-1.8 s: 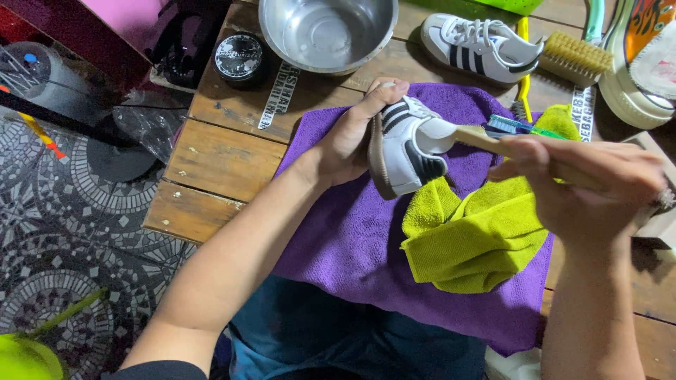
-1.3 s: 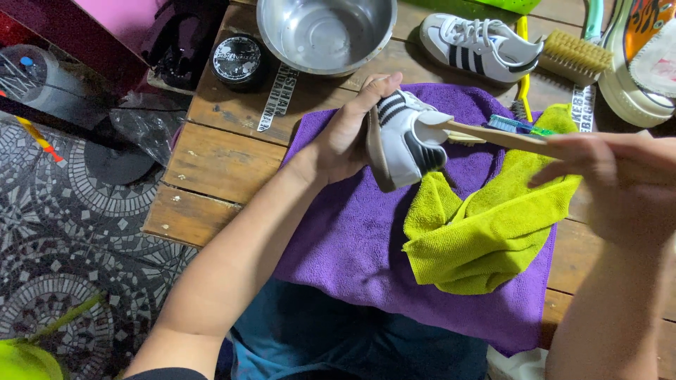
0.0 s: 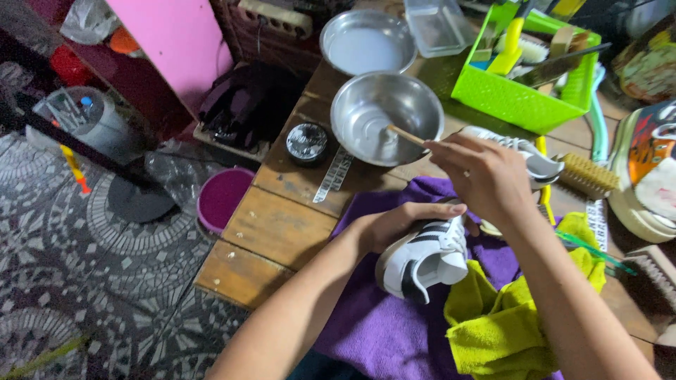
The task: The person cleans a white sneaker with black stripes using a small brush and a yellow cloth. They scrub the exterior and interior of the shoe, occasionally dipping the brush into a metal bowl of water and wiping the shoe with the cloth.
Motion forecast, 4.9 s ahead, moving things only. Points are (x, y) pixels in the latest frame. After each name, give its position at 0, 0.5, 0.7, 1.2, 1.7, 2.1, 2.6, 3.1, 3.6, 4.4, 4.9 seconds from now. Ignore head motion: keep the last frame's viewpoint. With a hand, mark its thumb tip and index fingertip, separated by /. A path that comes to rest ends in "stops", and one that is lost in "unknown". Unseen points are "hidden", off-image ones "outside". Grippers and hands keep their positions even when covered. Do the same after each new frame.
small white sneaker with black stripes: (423, 259) (409, 251) (404, 250) (408, 257) (423, 227) (428, 221) (416, 221) (422, 224) (434, 216) (461, 234) (464, 243)
wooden toothbrush: (425, 144) (446, 147) (454, 153) (478, 172) (548, 242) (593, 263) (567, 273) (598, 266) (603, 246) (576, 262) (558, 266)
left hand: (463, 209)/(472, 229) (447, 210)/(460, 231) (437, 204)/(454, 225) (445, 214)/(460, 222) (426, 169)/(450, 193) (417, 164)/(444, 189) (413, 162)/(459, 186) (411, 164)/(455, 180) (407, 162)/(443, 191) (445, 179)/(491, 215) (460, 189)/(485, 226)
right hand: (440, 158)/(427, 152) (460, 165)/(444, 156) (474, 180)/(462, 172) (500, 198)/(482, 180) (573, 227)/(556, 243) outside/(601, 263) (592, 275)/(563, 271) (664, 270)/(607, 269) (669, 273)/(636, 258) (606, 265)/(592, 263) (575, 259)/(568, 263)

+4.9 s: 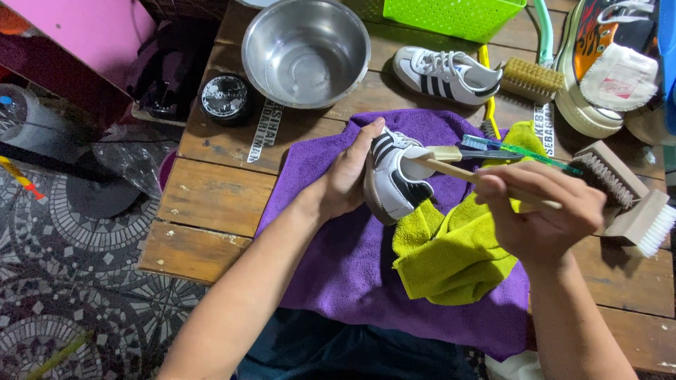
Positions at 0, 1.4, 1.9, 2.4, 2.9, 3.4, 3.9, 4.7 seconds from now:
small white sneaker with black stripes: (397, 175) (394, 178) (390, 179) (388, 178) (396, 183) (394, 179) (401, 181) (375, 182)
wooden toothbrush: (481, 180) (513, 198) (469, 198) (468, 219) (487, 205) (462, 196) (501, 196) (460, 208)
left hand: (384, 119)/(417, 153) (388, 124)/(413, 155) (387, 125)/(409, 159) (385, 124)/(417, 161) (389, 126)/(421, 157) (389, 126)/(421, 164) (391, 128)/(416, 166) (378, 128)/(389, 147)
right hand: (494, 169)/(492, 175) (536, 192)/(528, 195) (482, 198)/(477, 193) (487, 226)/(470, 221) (508, 199)/(493, 206) (472, 191)/(465, 196) (516, 186)/(501, 198) (483, 202)/(471, 204)

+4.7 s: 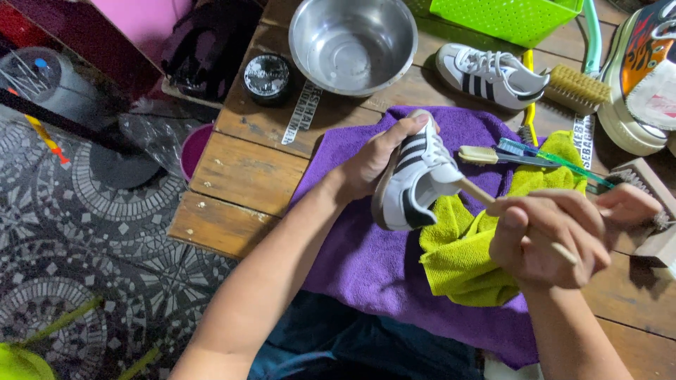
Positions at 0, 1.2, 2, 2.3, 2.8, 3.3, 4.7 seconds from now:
small white sneaker with black stripes: (416, 174) (433, 178) (428, 166) (434, 172) (435, 175) (435, 176) (414, 162)
wooden toothbrush: (502, 208) (559, 205) (500, 186) (515, 187) (560, 210) (540, 194) (448, 154)
yellow microfiber cloth: (470, 248) (470, 248) (470, 248) (470, 248) (470, 248) (470, 248) (484, 245)
left hand: (428, 120)/(433, 140) (430, 121)/(450, 152) (421, 116)/(459, 149) (426, 117)/(469, 155) (428, 118)/(456, 155) (430, 119)/(457, 153) (395, 101)/(433, 139)
right hand: (530, 203)/(512, 206) (567, 190)/(540, 204) (495, 181)/(487, 180) (528, 179)/(511, 188) (576, 199)/(552, 198) (552, 181)/(535, 194) (435, 241)/(438, 210)

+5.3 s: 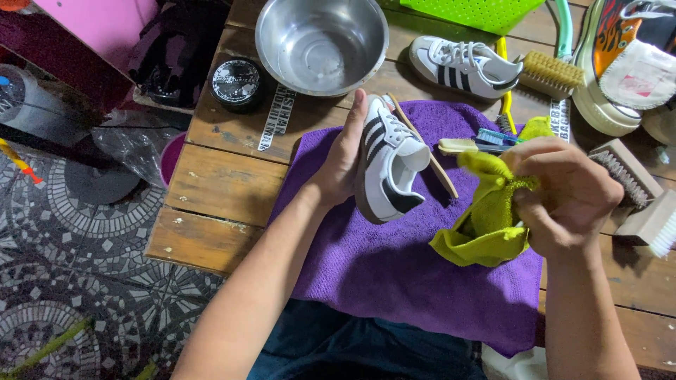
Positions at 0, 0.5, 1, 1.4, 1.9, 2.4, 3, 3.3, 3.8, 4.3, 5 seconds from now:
small white sneaker with black stripes: (390, 160) (409, 181) (420, 188) (406, 173) (418, 180) (431, 188) (426, 179) (424, 172) (405, 162) (406, 164) (384, 154)
wooden toothbrush: (425, 148) (425, 148) (425, 148) (425, 148) (425, 148) (425, 148) (425, 148) (425, 148) (425, 148) (447, 162) (564, 93)
yellow microfiber cloth: (491, 211) (479, 215) (474, 221) (467, 218) (491, 202) (531, 185) (501, 204) (482, 209) (491, 198) (473, 230) (473, 230)
left hand: (359, 94)/(390, 125) (398, 118)/(398, 137) (410, 131)/(403, 139) (394, 116)/(388, 127) (408, 124)/(404, 118) (436, 145)/(419, 130) (432, 138)/(409, 127) (422, 131)/(402, 120) (375, 96)/(405, 114) (376, 100)/(418, 123) (358, 97)/(404, 128)
right hand: (517, 189)/(517, 173) (441, 211)/(424, 212) (455, 200)/(483, 173) (432, 210)/(450, 199) (437, 182)/(447, 197) (458, 167)/(465, 156) (462, 175)/(448, 168) (457, 181)/(455, 168) (496, 173)/(526, 197) (447, 156)/(441, 145) (542, 119)/(539, 123)

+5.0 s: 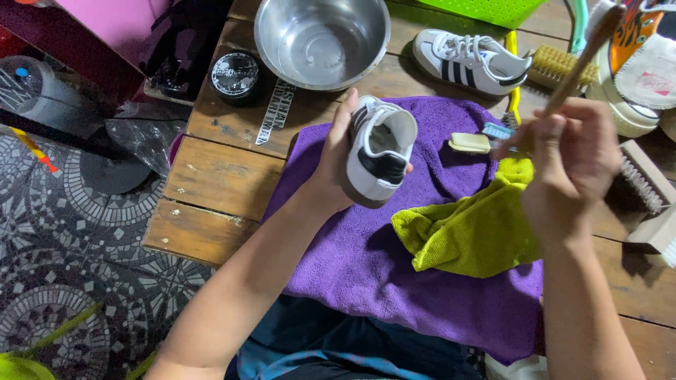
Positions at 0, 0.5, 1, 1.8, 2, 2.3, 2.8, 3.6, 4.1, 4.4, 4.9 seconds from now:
small white sneaker with black stripes: (379, 150) (401, 155) (397, 151) (401, 159) (405, 160) (411, 163) (406, 163) (400, 173) (395, 162) stops
wooden toothbrush: (565, 87) (472, 166) (479, 171) (478, 185) (477, 182) (483, 183) (505, 194) (454, 195) (462, 201) (499, 196) (514, 184)
left hand: (353, 90)/(401, 123) (365, 95)/(407, 116) (362, 90)/(416, 111) (376, 98)/(395, 111) (383, 100)/(401, 115) (390, 106)/(409, 118) (393, 105)/(413, 117) (390, 111)/(407, 123) (388, 103)/(403, 116) (382, 101)/(397, 96) (376, 101)/(389, 95)
right hand: (544, 115)/(541, 120) (476, 168)/(496, 168) (478, 180)/(493, 173) (485, 175)/(485, 176) (479, 174)/(480, 172) (493, 174)/(486, 174) (520, 178)/(510, 181) (451, 205)/(462, 193) (467, 212)/(477, 198) (531, 180)/(515, 202) (551, 161)/(528, 181)

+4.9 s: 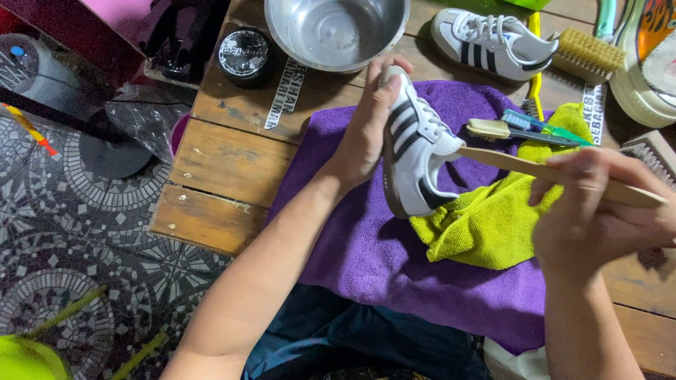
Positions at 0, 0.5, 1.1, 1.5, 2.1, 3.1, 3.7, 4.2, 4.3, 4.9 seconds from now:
small white sneaker with black stripes: (417, 146) (407, 140) (389, 130) (401, 132) (425, 151) (441, 167) (453, 181) (450, 163) (450, 161) (412, 129)
wooden toothbrush: (549, 173) (535, 176) (487, 132) (475, 123) stops
yellow microfiber cloth: (486, 222) (486, 222) (486, 222) (480, 222) (488, 204) (501, 211) (532, 191) (524, 183) (528, 183) (525, 191)
left hand: (400, 82)/(411, 77) (392, 72)/(409, 67) (368, 65)/(404, 74) (372, 65)/(411, 82) (397, 78)/(417, 93) (427, 106)/(424, 103) (456, 136)/(448, 111) (449, 121)/(445, 94) (445, 116)/(444, 91) (380, 75)/(386, 13)
right hand: (587, 149)/(557, 171) (575, 151)/(545, 167) (478, 158)/(485, 141) (427, 232)/(427, 199) (479, 165)/(480, 173) (479, 159)/(476, 173) (498, 158)/(481, 139) (490, 146)/(486, 112) (489, 147)/(486, 111) (535, 144)/(536, 140)

